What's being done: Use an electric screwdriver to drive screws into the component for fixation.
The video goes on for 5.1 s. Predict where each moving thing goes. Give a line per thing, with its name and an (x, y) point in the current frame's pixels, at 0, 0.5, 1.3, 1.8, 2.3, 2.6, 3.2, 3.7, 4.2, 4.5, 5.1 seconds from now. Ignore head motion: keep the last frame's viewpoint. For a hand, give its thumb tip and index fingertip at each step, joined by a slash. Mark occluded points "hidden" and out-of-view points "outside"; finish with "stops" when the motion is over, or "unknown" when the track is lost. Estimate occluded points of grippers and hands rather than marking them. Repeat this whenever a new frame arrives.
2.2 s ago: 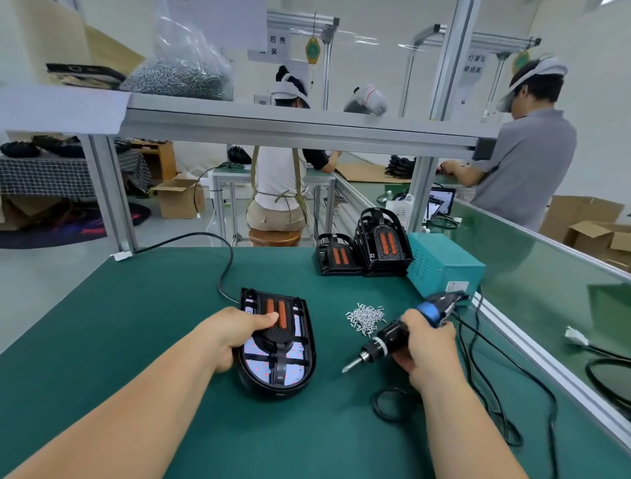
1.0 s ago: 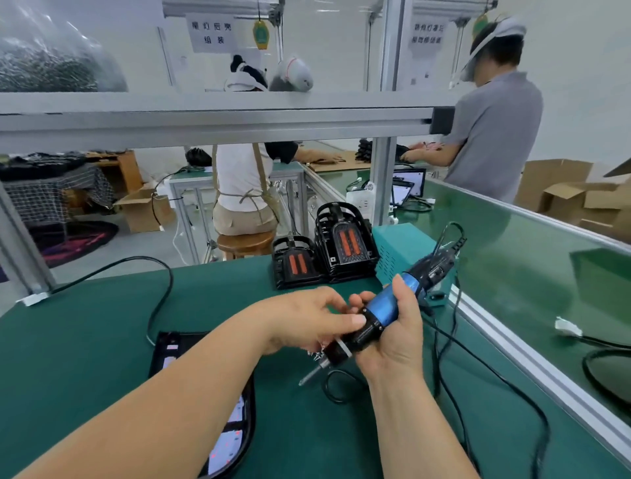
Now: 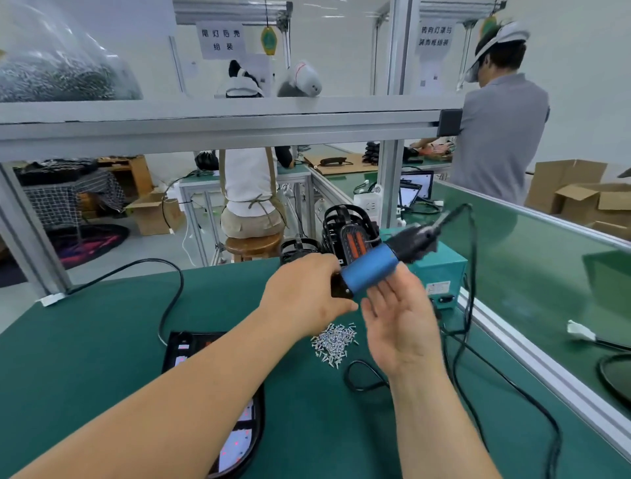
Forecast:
blue and black electric screwdriver: (369, 269) (434, 312) (423, 300) (428, 307) (431, 309) (428, 308) (415, 284) (433, 303) (346, 286) (343, 263) (329, 261)
black tail light assembly with LED board and cable: (214, 403) (214, 403) (214, 403) (214, 403) (214, 403) (214, 403) (214, 403) (214, 403) (215, 401) (215, 373) (219, 370)
small silver screw: hidden hidden hidden (302, 315) (309, 331) (309, 334) (305, 328) (310, 333) (248, 343) (245, 311) (247, 317)
left hand: (359, 298)/(335, 278) (307, 316)/(305, 319) (311, 318)/(313, 325) (300, 315)/(305, 311) (307, 332)/(316, 318) (306, 334)/(313, 322) (304, 327)/(310, 320) (279, 310)/(258, 292) (219, 379)/(225, 368) (220, 353)/(218, 329) (227, 349)/(220, 324)
right hand: (391, 265)/(373, 263) (421, 280)/(421, 291) (417, 275)/(414, 277) (430, 270)/(427, 272) (429, 274)/(428, 280) (427, 273)/(426, 278) (421, 262)/(429, 234) (439, 265)/(442, 269) (331, 255)/(345, 257) (332, 232)/(343, 233) (313, 232)/(328, 231)

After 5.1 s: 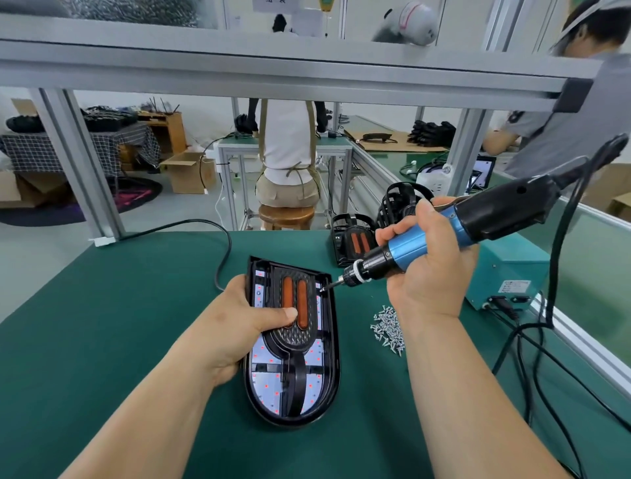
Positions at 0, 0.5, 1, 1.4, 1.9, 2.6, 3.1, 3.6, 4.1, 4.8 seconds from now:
blue and black electric screwdriver: (424, 240) (418, 243) (381, 258) (379, 258) (387, 259) (368, 230) (408, 255) (405, 252) (386, 245) (401, 248)
black tail light assembly with LED board and cable: (292, 340) (294, 338) (286, 346) (286, 346) (286, 346) (285, 348) (286, 359) stops
small silver screw: (322, 289) (321, 291) (305, 307) (304, 306) (304, 306) hidden hidden hidden hidden hidden
left hand: (292, 318)/(284, 291) (294, 316)/(282, 290) (282, 326)/(287, 318) (283, 326)/(286, 317) (283, 325)/(287, 318) (283, 327)/(288, 319) (285, 336)/(290, 325) stops
right hand: (411, 205)/(426, 206) (403, 208)/(418, 211) (367, 227)/(384, 230) (367, 226)/(384, 232) (375, 227)/(388, 238) (345, 205)/(360, 210) (396, 221)/(404, 230) (391, 219)/(401, 227) (364, 217)/(380, 220) (387, 217)/(400, 225)

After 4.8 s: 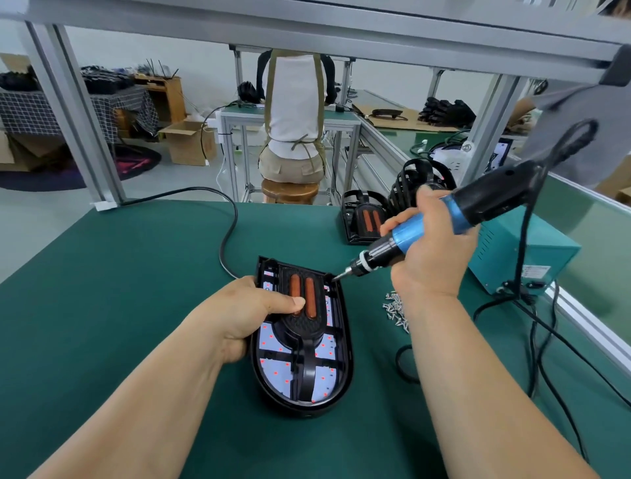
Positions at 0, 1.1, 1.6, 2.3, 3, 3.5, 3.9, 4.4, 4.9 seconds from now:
blue and black electric screwdriver: (426, 225) (504, 222) (498, 237) (497, 236) (506, 221) (503, 220) (501, 220) (512, 207) (502, 209)
black tail light assembly with LED board and cable: (302, 334) (309, 320) (316, 322) stops
small silver screw: hidden hidden hidden hidden (378, 233) (368, 237) (365, 238) (370, 235) (354, 234)
left hand: (299, 309)/(304, 301) (308, 296)/(305, 276) (370, 289)/(364, 284) (402, 303)/(387, 309) (373, 236)/(386, 232) (364, 240)/(375, 234) (366, 239)/(371, 232) (363, 240)/(367, 233) (269, 259)/(240, 259)
right hand: (414, 191)/(427, 200) (510, 175)/(505, 196) (499, 199)/(494, 216) (505, 198)/(495, 215) (520, 179)/(508, 197) (516, 178)/(507, 195) (512, 178)/(506, 193) (517, 163)/(512, 177) (510, 165)/(503, 181)

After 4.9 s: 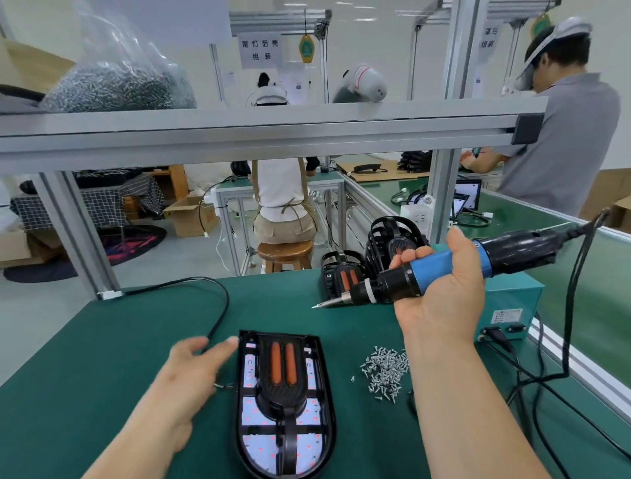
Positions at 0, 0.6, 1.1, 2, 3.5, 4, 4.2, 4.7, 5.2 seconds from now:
blue and black electric screwdriver: (444, 268) (336, 277) (328, 276) (313, 289) (457, 326) (484, 344) stops
small silver screw: (315, 307) (246, 343) (250, 345) (239, 350) hidden hidden hidden hidden hidden
left hand: (242, 340)/(218, 342) (277, 383)/(273, 359) (279, 382)/(271, 354) (278, 385)/(279, 364) (260, 349)/(222, 324) (350, 366)/(344, 362) (345, 363)/(342, 356) (333, 336)/(349, 337) (339, 333)/(337, 323)
right hand: (438, 230)/(441, 242) (320, 245)/(331, 247) (310, 245)/(324, 247) (295, 259)/(309, 265) (457, 288)/(456, 298) (489, 304)/(480, 318) (495, 305)/(485, 318) (497, 309)/(484, 323) (497, 304)/(483, 319)

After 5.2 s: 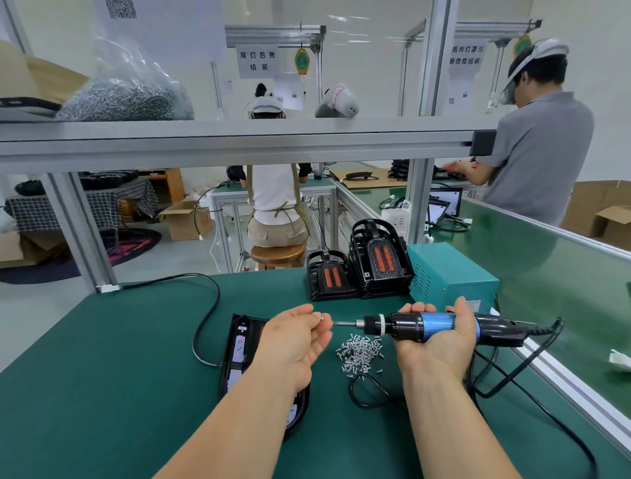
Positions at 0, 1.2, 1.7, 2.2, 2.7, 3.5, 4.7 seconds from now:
blue and black electric screwdriver: (444, 327) (444, 317) (414, 310) (388, 311) (384, 314) (355, 298) (354, 297)
black tail light assembly with LED board and cable: (264, 374) (264, 374) (264, 374) (270, 342) (272, 341) (268, 351) (266, 351)
small silver screw: (330, 323) (331, 325) (308, 363) (294, 366) (293, 363) (284, 365) hidden
left hand: (316, 319)/(315, 310) (323, 323)/(323, 320) (274, 367)/(222, 337) (288, 379)/(246, 314) (288, 375)/(248, 302) (281, 364)/(265, 339) (280, 365)/(267, 339)
right hand: (452, 292)/(441, 306) (451, 281)/(439, 294) (405, 275)/(406, 285) (378, 278)/(384, 285) (378, 282)/(386, 287) (340, 269)/(353, 275) (336, 268)/(350, 278)

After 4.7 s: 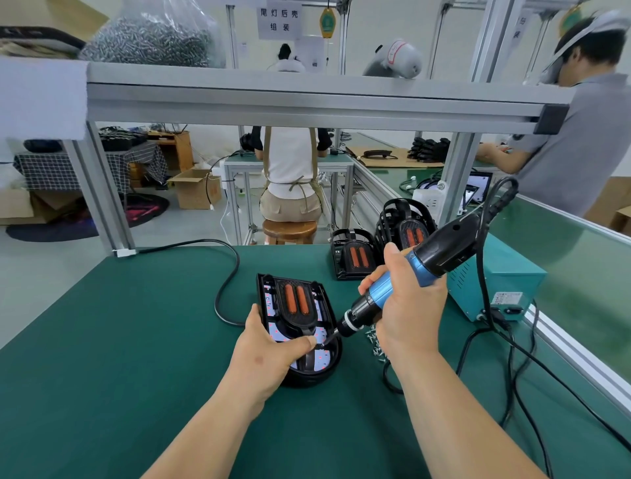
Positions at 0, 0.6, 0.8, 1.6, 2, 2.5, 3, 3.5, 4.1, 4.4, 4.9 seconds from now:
blue and black electric screwdriver: (402, 279) (403, 283) (411, 290) (474, 308) (474, 310) (459, 297) (458, 292) (459, 284) (406, 281) (377, 280) (373, 280)
small silver screw: hidden hidden hidden hidden hidden (333, 303) (331, 307) (328, 312) (297, 335) (278, 340) (280, 339)
left hand: (314, 344)/(297, 315) (315, 344)/(298, 314) (317, 342)/(286, 310) (367, 343)/(371, 342) (368, 340)/(371, 343) (325, 304)/(331, 295) (324, 309)/(332, 293) (320, 307)/(322, 297) (313, 345)/(289, 320) (313, 369)/(301, 315) (314, 369)/(288, 306)
right hand: (385, 247)/(398, 259) (386, 254)/(398, 263) (399, 258)/(410, 265) (488, 272)/(474, 286) (487, 274)/(473, 287) (474, 259)/(455, 272) (472, 252)/(454, 267) (470, 244)/(455, 257) (404, 246)/(405, 252) (372, 246)/(377, 253) (365, 246)/(369, 252)

